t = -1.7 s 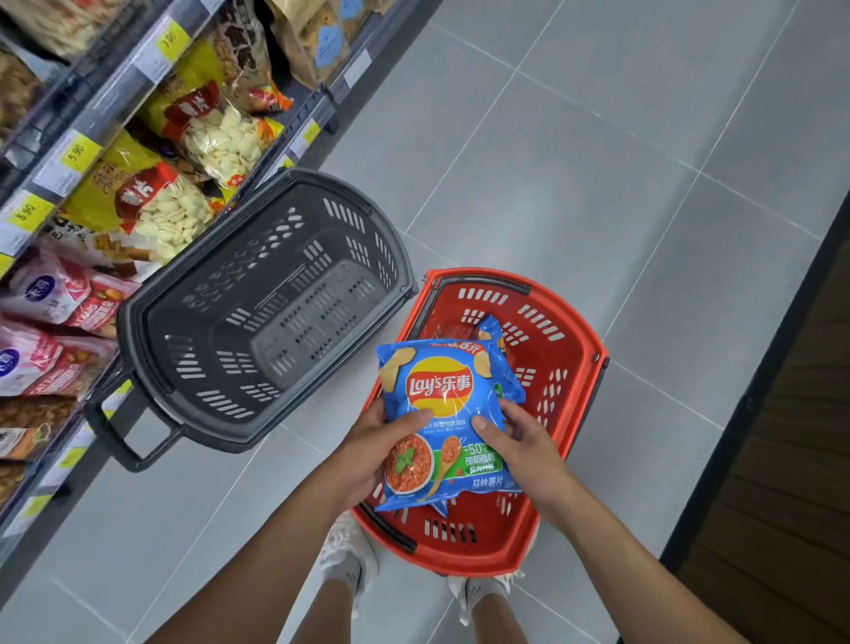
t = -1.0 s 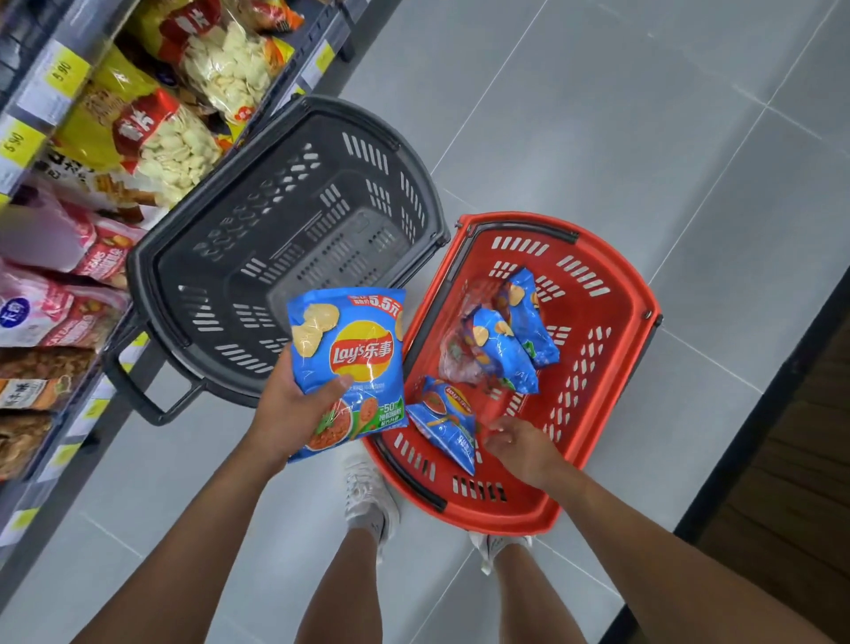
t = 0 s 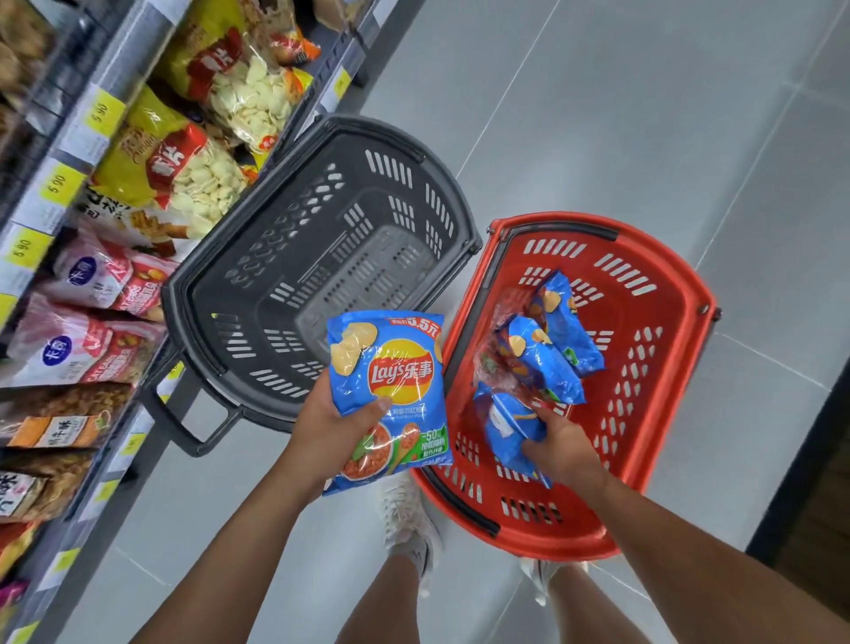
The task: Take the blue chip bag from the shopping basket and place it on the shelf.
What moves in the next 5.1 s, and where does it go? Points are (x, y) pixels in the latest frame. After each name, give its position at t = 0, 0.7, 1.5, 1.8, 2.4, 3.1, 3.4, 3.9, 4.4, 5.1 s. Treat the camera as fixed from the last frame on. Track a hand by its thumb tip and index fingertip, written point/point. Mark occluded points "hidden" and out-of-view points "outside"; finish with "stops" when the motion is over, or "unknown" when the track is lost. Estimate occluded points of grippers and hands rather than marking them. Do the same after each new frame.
blue Lay's chip bag: (389, 396) (440, 228) hidden hidden hidden hidden hidden hidden hidden hidden
blue Lay's chip bag: (513, 430) (849, 189) hidden hidden hidden hidden hidden hidden hidden hidden
left hand: (389, 399)/(371, 368) (445, 223)/(399, 149) unknown
right hand: (530, 447)/(524, 415) outside unknown

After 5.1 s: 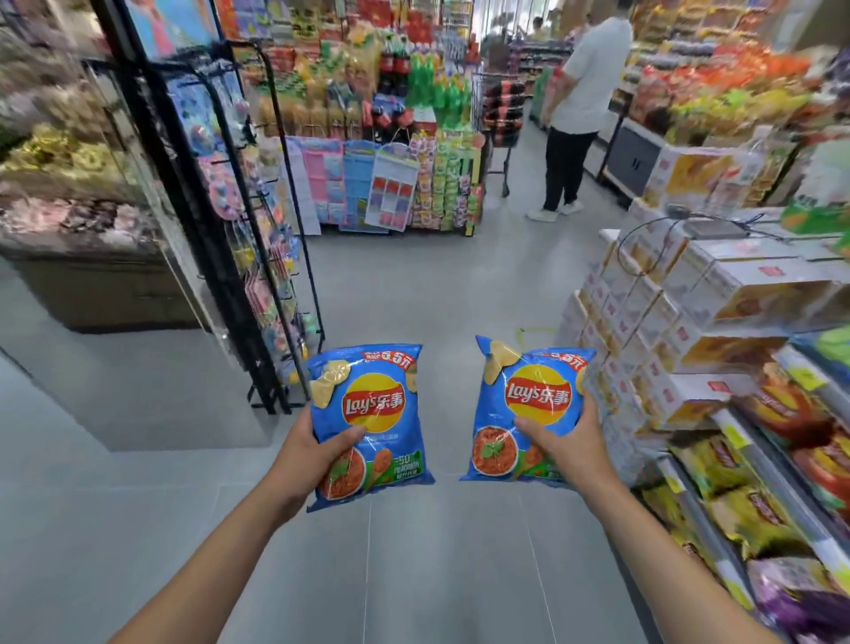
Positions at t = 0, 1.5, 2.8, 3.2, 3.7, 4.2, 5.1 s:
blue Lay's chip bag: (368, 424) outside outside outside outside outside outside
blue Lay's chip bag: (529, 413) outside outside outside outside outside hidden
left hand: (365, 426)/(352, 402) outside outside outside outside outside outside
right hand: (516, 422)/(558, 391) outside outside outside outside outside outside

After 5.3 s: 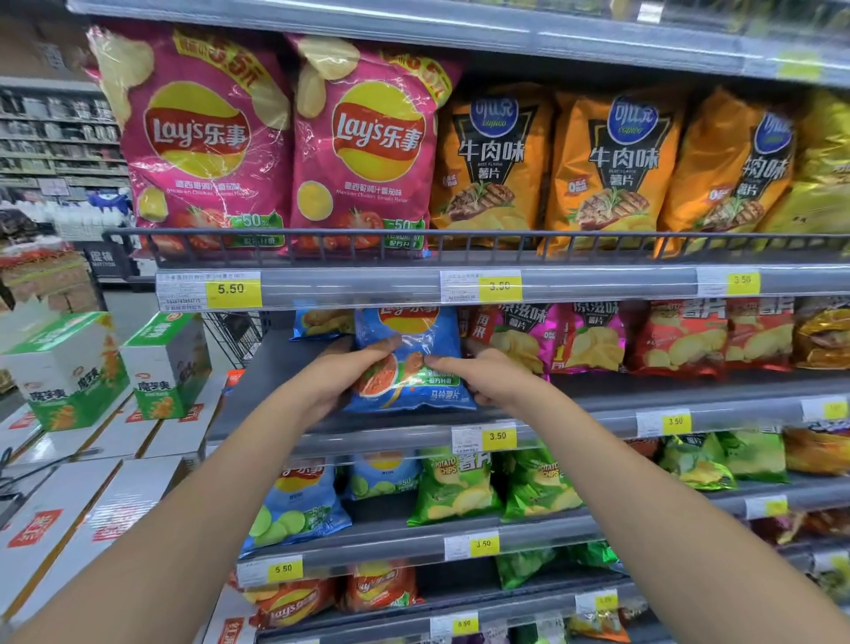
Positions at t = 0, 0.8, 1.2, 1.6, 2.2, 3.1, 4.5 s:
left hand: (402, 338)/(393, 340) (402, 362)/(379, 353) (396, 363)/(376, 357) (385, 385)/(371, 361) (661, 581)/(625, 476) outside outside
right hand: (430, 355)/(452, 359) (413, 344)/(434, 337) (409, 343)/(444, 332) (440, 370)/(463, 377) (757, 588)/(787, 505) unknown

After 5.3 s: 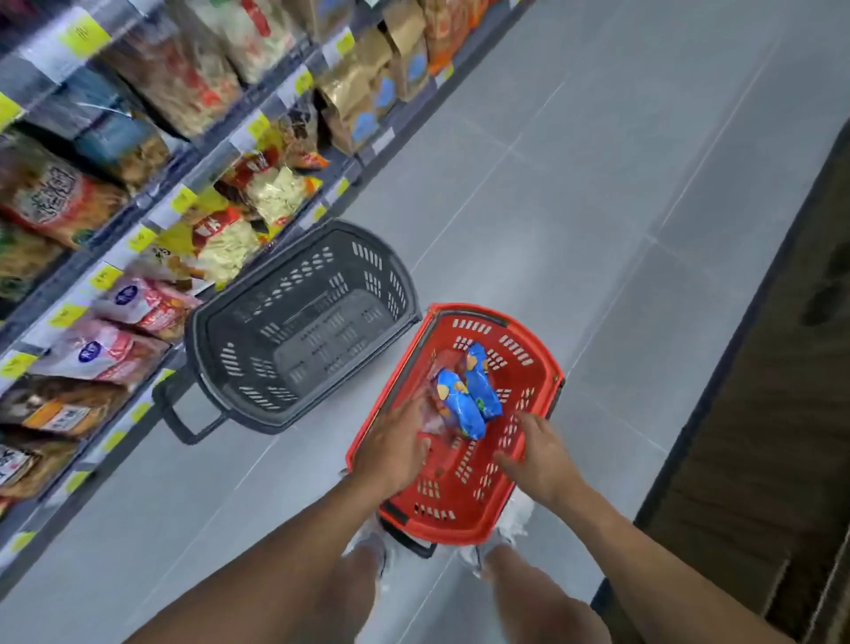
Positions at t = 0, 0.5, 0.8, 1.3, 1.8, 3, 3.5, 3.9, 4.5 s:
blue Lay's chip bag: (458, 404) (459, 404) (452, 400) (462, 404) (458, 400) (401, 317) (378, 315) (327, 229) outside
blue Lay's chip bag: (482, 381) (482, 381) (482, 381) (482, 381) (482, 381) (478, 384) (487, 386) (520, 336) outside
left hand: (423, 440)/(422, 398) (427, 419)/(430, 401) (425, 415)/(433, 406) (456, 386)/(450, 386) (460, 394)/(451, 377) (409, 327)/(390, 306) (384, 325)/(356, 299) (313, 242)/(262, 173) unknown
right hand: (499, 459)/(518, 418) (470, 414)/(480, 401) (448, 407)/(467, 386) (471, 399)/(472, 391) (475, 394)/(470, 388) (468, 385)/(477, 376) (479, 384)/(488, 374) (503, 331)/(523, 314) unknown

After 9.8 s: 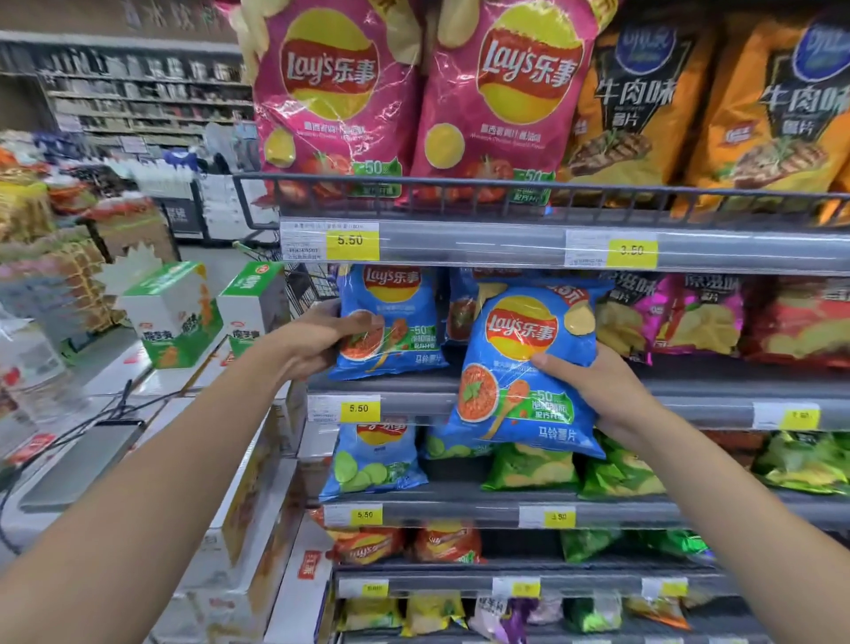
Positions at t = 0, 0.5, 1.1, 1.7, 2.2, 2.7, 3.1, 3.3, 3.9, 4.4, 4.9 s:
blue Lay's chip bag: (389, 319) (375, 310) (397, 296) (404, 296) (365, 284) hidden hidden hidden hidden hidden hidden
blue Lay's chip bag: (523, 365) (525, 366) (522, 364) (497, 356) (420, 341) (399, 317) (400, 315) (399, 312) (400, 306) (419, 308) (419, 308)
left hand: (386, 328)/(385, 316) (364, 337)/(357, 305) (402, 296)/(366, 278) (391, 315)/(381, 300) (403, 337)/(397, 315) (383, 317)/(376, 300) (381, 343)/(381, 304) (379, 334)/(373, 292) (377, 340)/(359, 294) (397, 355)/(383, 314) (365, 110)/outside
right hand: (533, 356)/(534, 343) (533, 358)/(534, 343) (532, 356)/(533, 344) (510, 347)/(507, 336) (436, 328)/(439, 324) (408, 333)/(452, 306) (420, 331)/(460, 309) (418, 327)/(452, 306) (422, 335)/(454, 304) (459, 346)/(468, 315) (516, 164)/(601, 61)

